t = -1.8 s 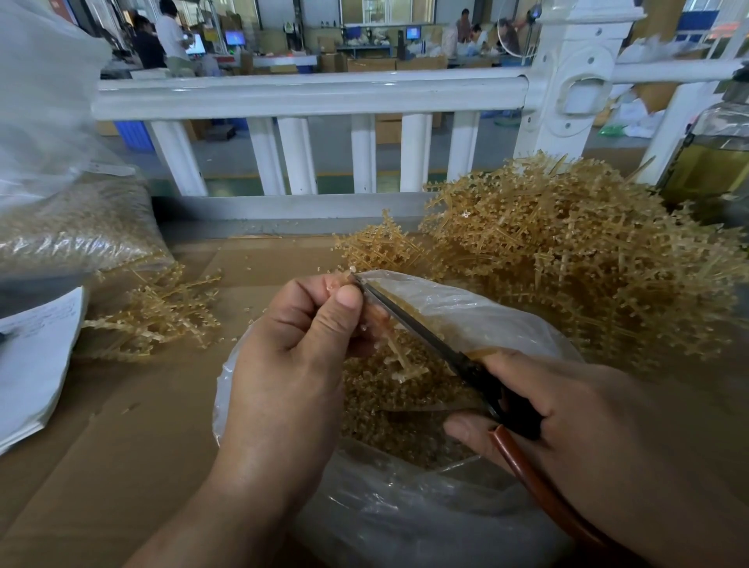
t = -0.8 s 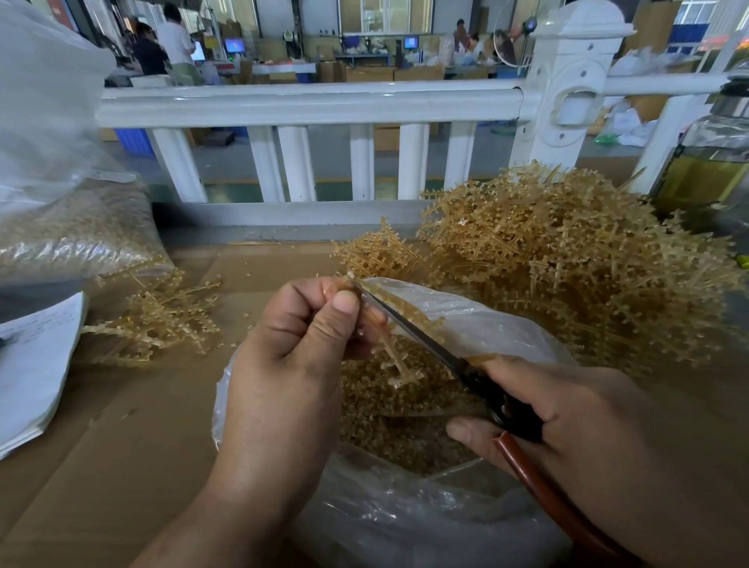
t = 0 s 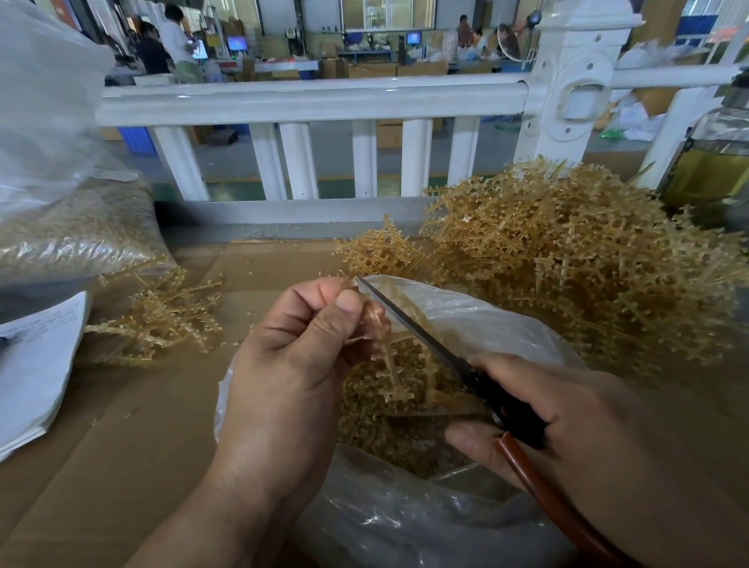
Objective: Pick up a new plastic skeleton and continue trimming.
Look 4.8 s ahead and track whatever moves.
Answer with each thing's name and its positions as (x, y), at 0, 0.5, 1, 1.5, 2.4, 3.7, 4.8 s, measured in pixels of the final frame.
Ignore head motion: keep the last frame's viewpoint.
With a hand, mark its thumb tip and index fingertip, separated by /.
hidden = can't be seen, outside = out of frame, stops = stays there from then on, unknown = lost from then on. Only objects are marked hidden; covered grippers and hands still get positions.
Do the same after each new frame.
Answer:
red-handled scissors: (487, 390) (483, 390) (484, 390) (482, 390) (485, 391) (488, 392) (541, 337)
amber plastic skeleton sprig: (396, 349) (393, 350) (394, 349) (395, 351) (394, 351) (395, 350) (437, 443)
left hand: (355, 302)/(364, 312) (353, 301)/(368, 311) (355, 299)/(374, 308) (355, 302)/(367, 316) (356, 298)/(372, 313) (360, 301)/(377, 319) (424, 339)/(435, 324)
right hand: (450, 434)/(452, 380) (448, 432)/(456, 387) (439, 433)/(442, 373) (449, 434)/(456, 398) (448, 433)/(459, 405) (450, 428)/(464, 409) (514, 343)/(489, 322)

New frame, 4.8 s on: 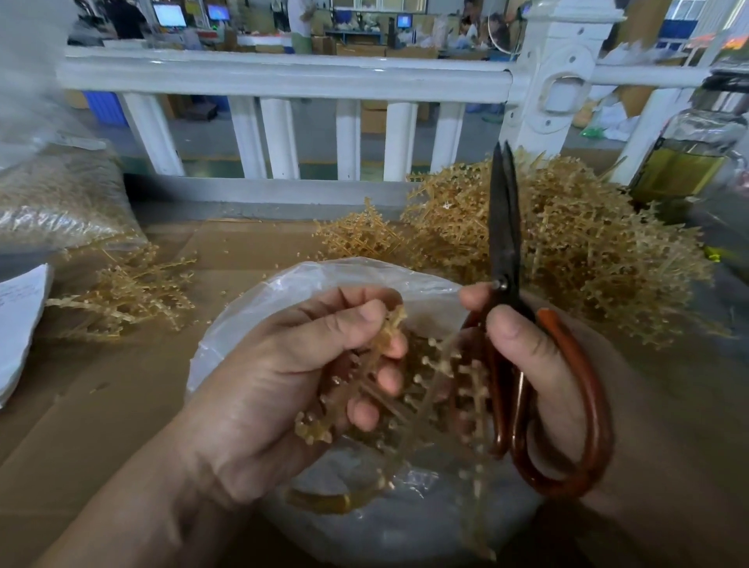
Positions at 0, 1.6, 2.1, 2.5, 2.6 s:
red-handled scissors: (508, 316) (509, 325) (480, 345) hidden hidden
amber plastic skeleton sprig: (404, 416) (394, 353) (296, 280) hidden hidden
left hand: (395, 314)/(407, 301) (411, 331)/(389, 324) (304, 261)/(288, 264) unknown
right hand: (482, 320)/(460, 302) (440, 373)/(443, 307) (416, 442)/(411, 361) unknown

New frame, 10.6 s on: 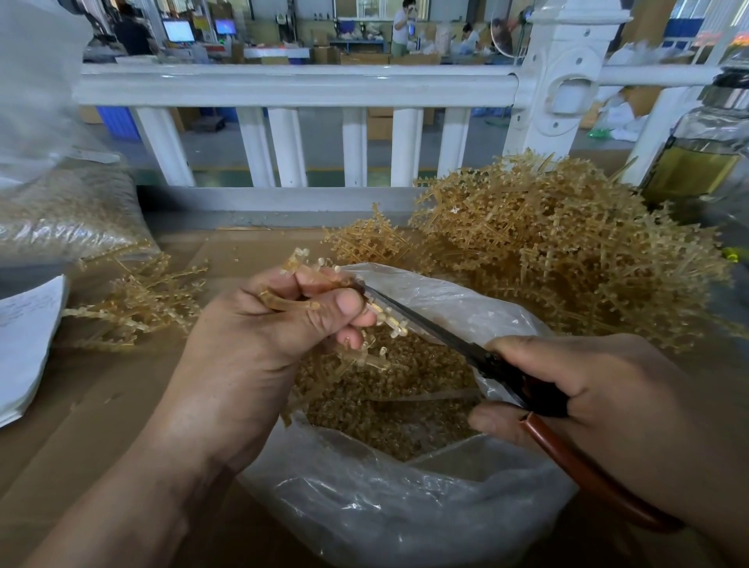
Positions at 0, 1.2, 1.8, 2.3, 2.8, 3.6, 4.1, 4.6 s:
amber plastic skeleton sprig: (344, 323) (368, 330) (377, 335) (382, 337) (385, 335) (382, 336) stops
left hand: (356, 290)/(360, 290) (360, 303)/(353, 310) (392, 314)/(375, 324) (379, 305)/(382, 326) (379, 310)/(384, 322) (378, 309)/(380, 321) (378, 308)/(383, 324) (348, 282)/(362, 299)
right hand: (473, 420)/(508, 402) (482, 419)/(456, 331) (457, 411)/(454, 335) (461, 417)/(458, 332) (464, 412)/(463, 357) (462, 405)/(468, 375) stops

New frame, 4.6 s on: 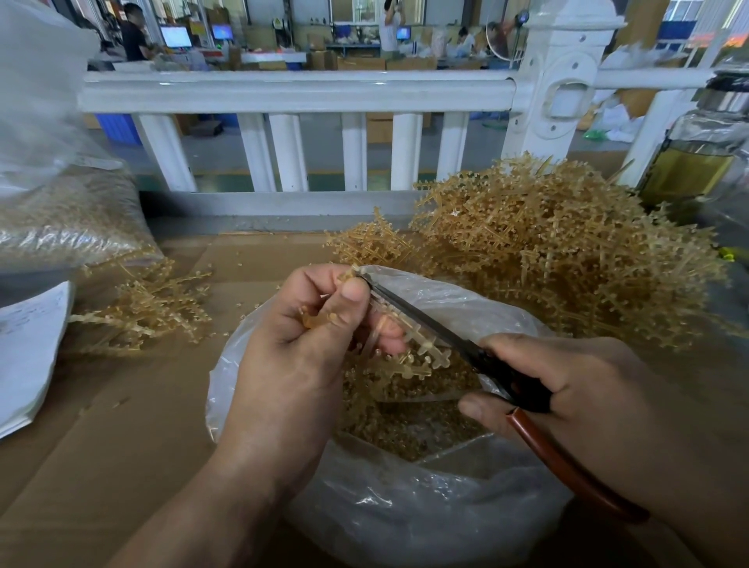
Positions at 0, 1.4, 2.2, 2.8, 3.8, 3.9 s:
amber plastic skeleton sprig: (384, 337) (383, 340) (380, 340) (373, 346) (387, 354) (387, 353)
left hand: (355, 286)/(369, 302) (364, 293)/(371, 315) (360, 286)/(362, 298) (353, 284)/(363, 302) (368, 291)/(373, 323) (368, 292)/(376, 321)
right hand: (468, 406)/(476, 373) (462, 402)/(466, 371) (460, 407)/(469, 384) (465, 406)/(471, 375) (464, 405)/(460, 355) (462, 406)/(458, 357)

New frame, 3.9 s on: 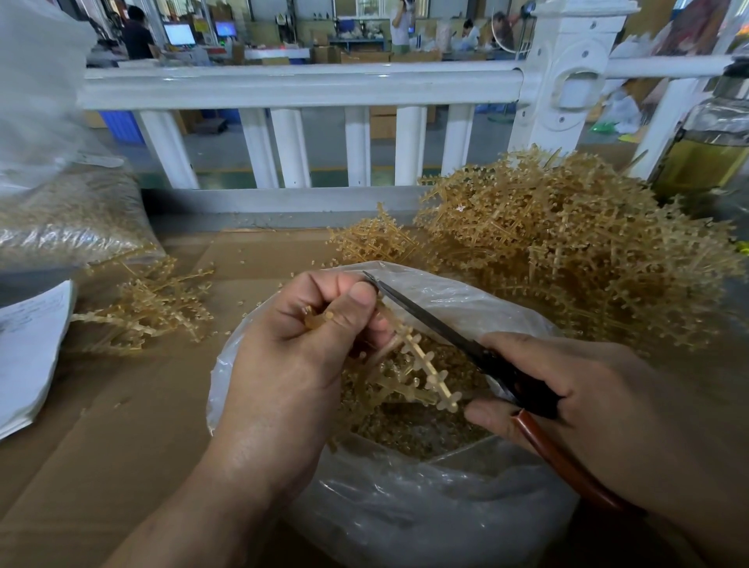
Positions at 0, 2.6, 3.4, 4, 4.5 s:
red-handled scissors: (499, 369) (501, 283) (471, 316) (488, 353) (498, 375)
amber plastic skeleton sprig: (389, 354) (415, 306) (356, 292) (315, 263) (327, 266)
left hand: (369, 290)/(377, 320) (414, 310)/(433, 273) (354, 312)/(348, 311) (307, 272)/(295, 283) (316, 279)/(320, 295)
right hand: (467, 409)/(464, 357) (430, 307)/(441, 265) (427, 349)/(423, 294) unknown

